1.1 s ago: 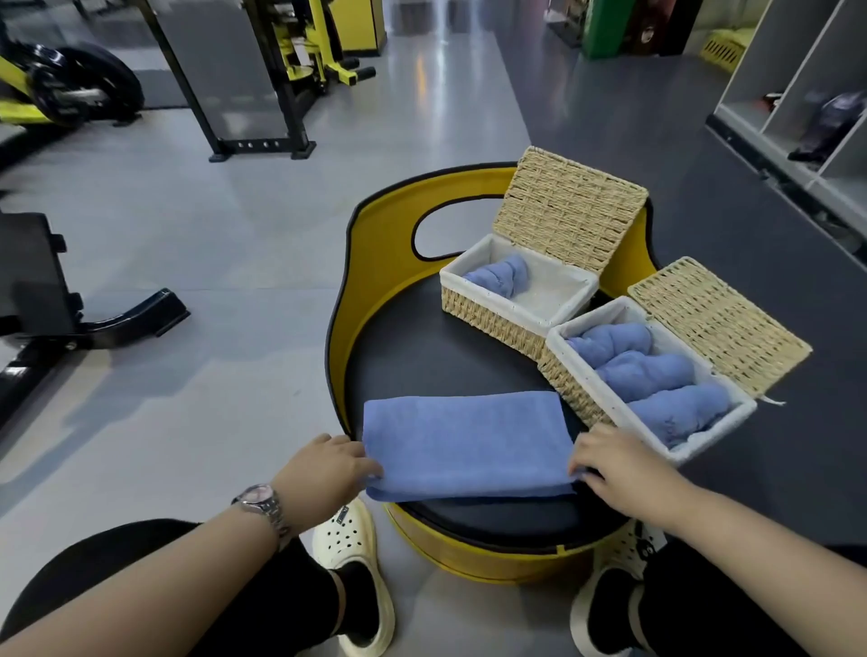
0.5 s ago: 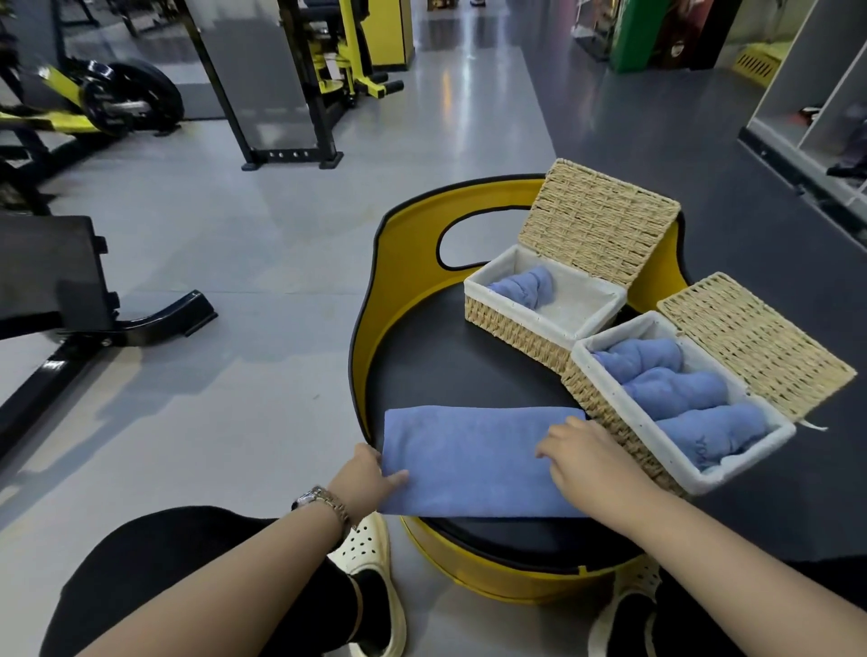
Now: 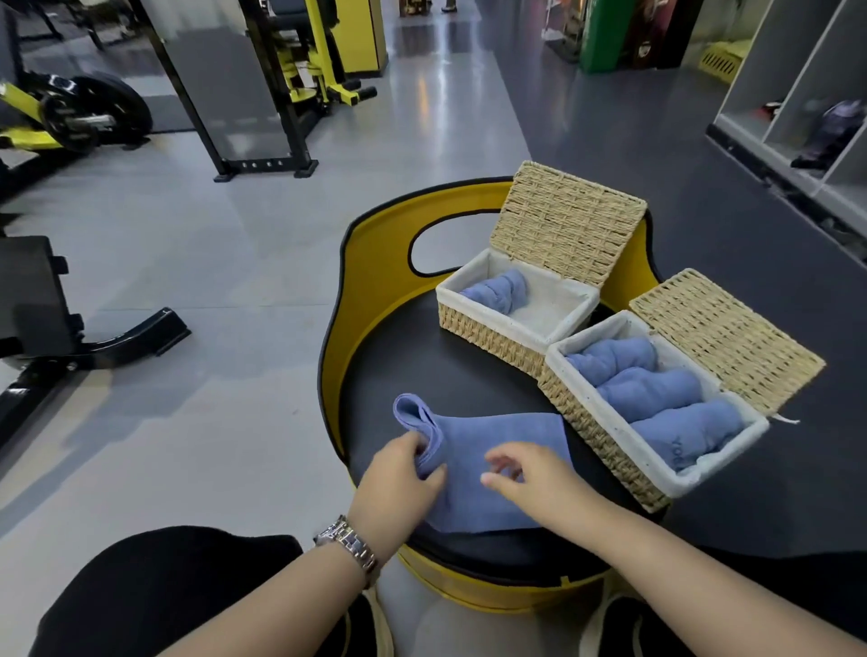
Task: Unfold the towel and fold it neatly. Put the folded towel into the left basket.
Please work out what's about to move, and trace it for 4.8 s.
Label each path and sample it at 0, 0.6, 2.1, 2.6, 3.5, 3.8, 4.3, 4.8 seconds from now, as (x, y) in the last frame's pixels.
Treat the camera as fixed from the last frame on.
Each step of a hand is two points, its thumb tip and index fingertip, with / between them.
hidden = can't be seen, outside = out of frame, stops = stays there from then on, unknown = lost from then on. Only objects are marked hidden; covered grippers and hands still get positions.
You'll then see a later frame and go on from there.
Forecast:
blue towel: (477, 467) (523, 465) (513, 499) (516, 525) (550, 282) (534, 289) (535, 312) (538, 303)
left hand: (436, 466)/(427, 471) (507, 549)/(526, 527) (503, 505)/(506, 498) (495, 574)/(494, 491) (526, 303)/(524, 285) (512, 310)/(512, 284) (511, 312)/(507, 307) (514, 304)/(514, 310)
right hand: (481, 469)/(483, 455) (541, 448)/(531, 434) (537, 478)/(547, 477) (548, 526)/(524, 478) (584, 276)/(562, 265) (556, 297)/(549, 282) (562, 294)/(557, 293) (570, 276)/(568, 286)

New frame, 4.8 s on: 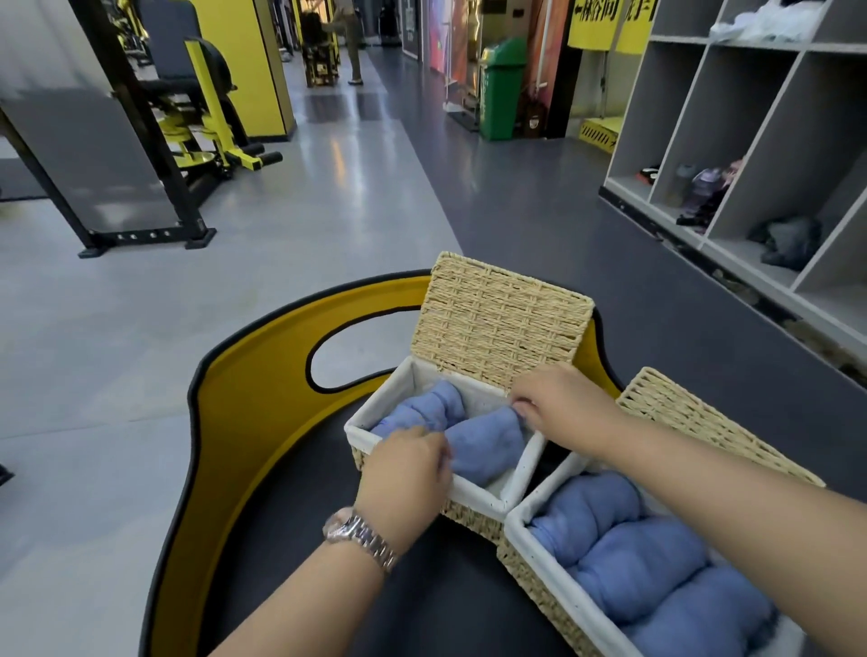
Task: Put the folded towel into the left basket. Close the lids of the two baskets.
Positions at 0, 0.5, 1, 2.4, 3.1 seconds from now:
wicker basket lid: (501, 322) (500, 327) (496, 330) (458, 425) (458, 425)
wicker basket lid: (704, 425) (704, 425) (704, 425) (857, 489) outside
left hand: (449, 450)/(450, 451) (442, 518)/(458, 451) (435, 521)/(454, 451) outside/(566, 589) outside/(606, 593)
right hand: (517, 400)/(515, 411) (584, 330)/(588, 298) (581, 305)/(578, 303) outside outside

